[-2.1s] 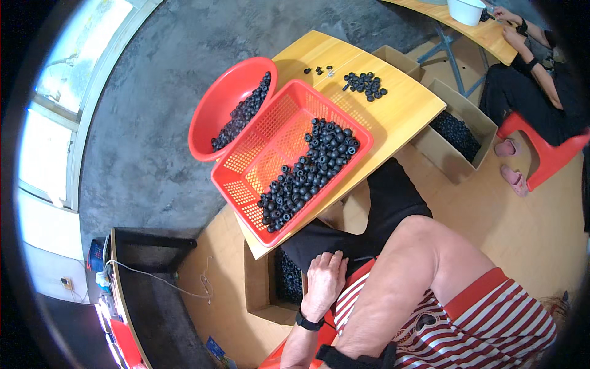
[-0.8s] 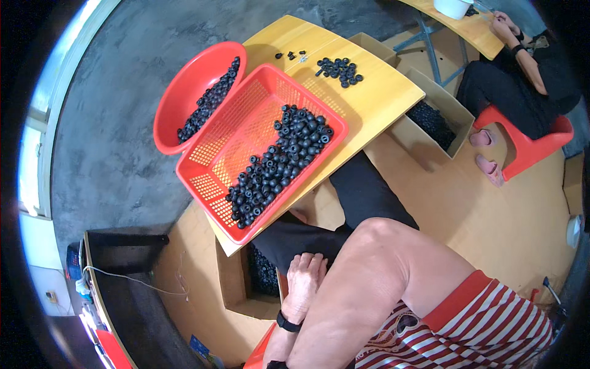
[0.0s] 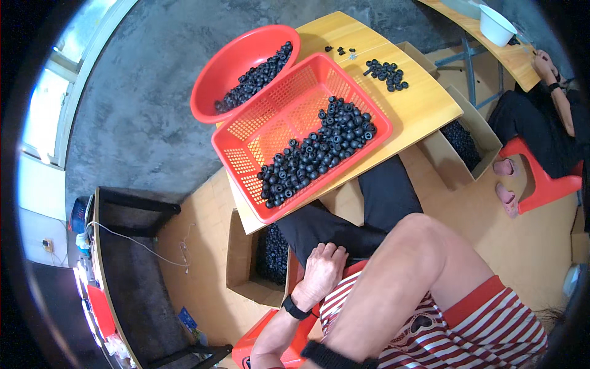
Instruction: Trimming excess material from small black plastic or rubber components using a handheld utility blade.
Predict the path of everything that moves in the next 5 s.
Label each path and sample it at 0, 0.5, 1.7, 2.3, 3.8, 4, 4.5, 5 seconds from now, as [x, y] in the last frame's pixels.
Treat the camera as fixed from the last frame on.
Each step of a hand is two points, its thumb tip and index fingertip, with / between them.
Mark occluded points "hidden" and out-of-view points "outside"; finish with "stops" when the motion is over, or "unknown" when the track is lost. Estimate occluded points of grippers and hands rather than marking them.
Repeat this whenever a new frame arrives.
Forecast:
yellow-handled utility knife: hidden hidden [393, 115] [394, 114] [396, 116] [396, 115] [399, 117] [409, 141]
left hand: [343, 259]/[341, 255] [342, 255]/[341, 248] [347, 126]/[343, 108] [299, 154]/[307, 143] [287, 173]/[290, 160] [279, 182]/[285, 167] [308, 177]/[319, 164] [317, 204]/[317, 187]
right hand: outside outside [370, 114]/[374, 117] [372, 114]/[377, 118] [373, 113]/[376, 114] [373, 112]/[377, 114] [383, 108]/[382, 117] [387, 146]/[385, 144]

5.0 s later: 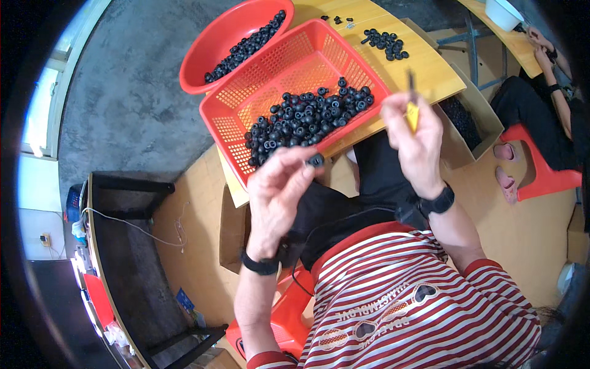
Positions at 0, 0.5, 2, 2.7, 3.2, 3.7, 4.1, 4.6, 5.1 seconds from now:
yellow-handled utility knife: [412, 107] [367, 201] [354, 186] [358, 231] [359, 229] [362, 178] [354, 213] [361, 214] [358, 209]
small black rounded cap: [315, 161] [336, 207] [332, 222] [324, 225] [325, 226] [329, 229] [338, 222] [338, 220] [338, 217]
left hand: [311, 172]/[311, 154] [332, 219]/[323, 200] [334, 227]/[325, 215] [326, 232]/[317, 221] [324, 233]/[316, 222] [330, 235]/[321, 224] [337, 230]/[327, 220] [341, 229]/[333, 211] [339, 229]/[332, 218]
right hand: [388, 111]/[385, 109] [342, 215]/[341, 204] [361, 199]/[358, 194] [353, 237]/[353, 226] [353, 235]/[354, 223] [362, 190]/[365, 196] [337, 231]/[340, 219] [342, 222]/[347, 224] [337, 227]/[341, 224]

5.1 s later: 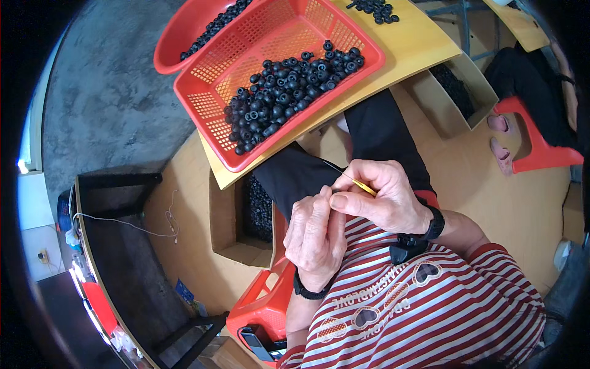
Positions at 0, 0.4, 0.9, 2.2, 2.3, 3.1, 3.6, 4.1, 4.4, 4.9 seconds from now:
yellow-handled utility knife: [356, 182] [358, 178] [360, 207] [355, 186] [356, 185] [367, 165] [375, 164] [367, 176] stops
small black rounded cap: [333, 192] [328, 204] [322, 205] [332, 207] [333, 207] hidden hidden hidden hidden hidden
small black rounded cap: hidden hidden hidden hidden hidden hidden [254, 111] [332, 185] [335, 186] [339, 186]
left hand: [334, 205]/[326, 193] [330, 208]/[321, 194] [323, 210]/[313, 193] [335, 210]/[325, 200] [335, 210]/[325, 200] [240, 167]/[225, 156] [261, 121]/[251, 112] [328, 198]/[313, 168] [332, 201]/[303, 170] [339, 197]/[333, 182]
right hand: [333, 203]/[337, 199] [361, 185]/[355, 178] [356, 215]/[359, 205] [335, 206]/[340, 201] [336, 204]/[341, 201] [350, 173]/[355, 184] [358, 171]/[362, 181] [348, 184]/[344, 176] [345, 188]/[342, 182] [344, 187]/[344, 189]

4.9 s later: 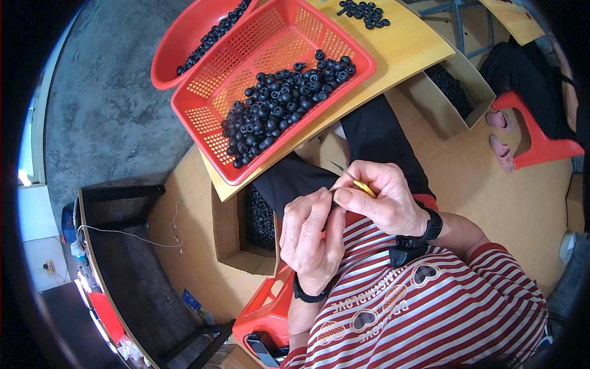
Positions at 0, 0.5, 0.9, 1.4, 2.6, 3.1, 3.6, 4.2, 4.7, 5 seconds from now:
yellow-handled utility knife: [358, 183] [359, 187] [361, 185] [359, 195] [350, 188] [349, 197] [355, 196] [352, 198] [359, 188] [354, 222]
small black rounded cap: [333, 196] [335, 201] [333, 205] [317, 213] [326, 226] [327, 213] [328, 216] [326, 216] [324, 217] [317, 215]
left hand: [334, 205]/[327, 192] [330, 208]/[327, 196] [334, 210]/[327, 197] [322, 216]/[314, 205] [331, 230]/[322, 219] [329, 221]/[318, 207] [330, 224]/[316, 209] [338, 218]/[325, 196] [329, 221]/[318, 209] [321, 221]/[311, 208]
right hand: [338, 196]/[338, 198] [338, 198]/[344, 202] [336, 203]/[343, 204] [356, 204]/[353, 193] [346, 192]/[349, 188] [331, 221]/[337, 206] [337, 211]/[342, 209] [333, 220]/[340, 211] [355, 193]/[354, 191] [352, 229]/[353, 220]

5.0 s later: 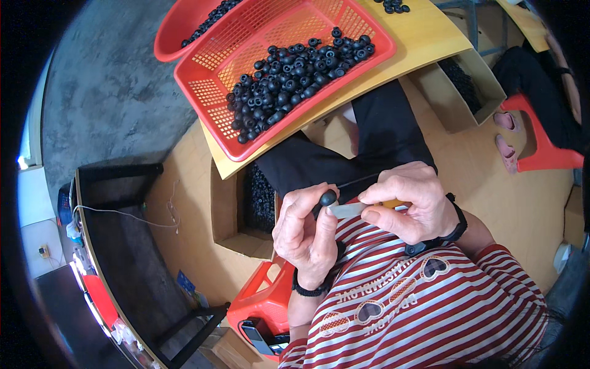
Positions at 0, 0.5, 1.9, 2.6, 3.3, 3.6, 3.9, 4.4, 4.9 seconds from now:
yellow-handled utility knife: [369, 208] [367, 203] [370, 175] [377, 169] [380, 171] [381, 175] [382, 176] [382, 175] [371, 175]
small black rounded cap: [327, 197] [328, 198] [301, 204] hidden hidden hidden hidden hidden hidden
small black rounded cap: hidden hidden hidden hidden [345, 180] [346, 185] [355, 186] [353, 190] [334, 196]
left hand: [331, 204]/[322, 190] [329, 205]/[320, 191] [303, 207]/[293, 199] [280, 106]/[266, 103] [342, 192]/[336, 178] [345, 197]/[337, 179] [352, 195]/[344, 181] [350, 198]/[345, 180] [336, 200]/[327, 189]
right hand: [365, 215]/[368, 205] [364, 212]/[367, 202] [351, 186]/[360, 194] [357, 176]/[365, 185] [358, 182]/[356, 172] [357, 188]/[355, 178] [352, 198]/[357, 182] [358, 190]/[362, 190] [376, 185]/[369, 168]

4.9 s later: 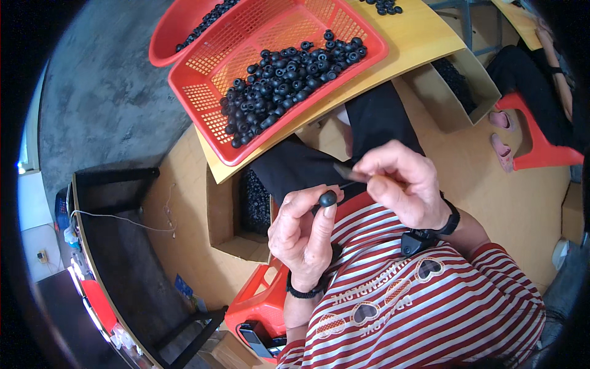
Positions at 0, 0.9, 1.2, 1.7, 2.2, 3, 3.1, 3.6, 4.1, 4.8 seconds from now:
yellow-handled utility knife: [364, 177] [360, 205] [361, 205] [360, 207] [357, 200] [367, 188] [365, 185] [367, 183] [366, 199] [359, 205]
small black rounded cap: [327, 198] [320, 200] [320, 201] [319, 204] [318, 199] [337, 199] [335, 199] [339, 194] [323, 202] [316, 202]
left hand: [330, 203]/[321, 191] [319, 207]/[311, 192] [320, 209]/[311, 195] [318, 209]/[310, 197] [318, 204]/[309, 195] [337, 210]/[327, 189] [335, 208]/[326, 185] [336, 203]/[330, 187] [324, 207]/[314, 196] [317, 208]/[306, 198]
right hand: [368, 187]/[362, 170] [358, 213]/[354, 199] [357, 212]/[353, 197] [358, 212]/[354, 200] [353, 208]/[348, 192] [348, 208]/[352, 197] [347, 210]/[350, 197] [345, 197]/[355, 195] [362, 207]/[358, 192] [353, 213]/[352, 201]

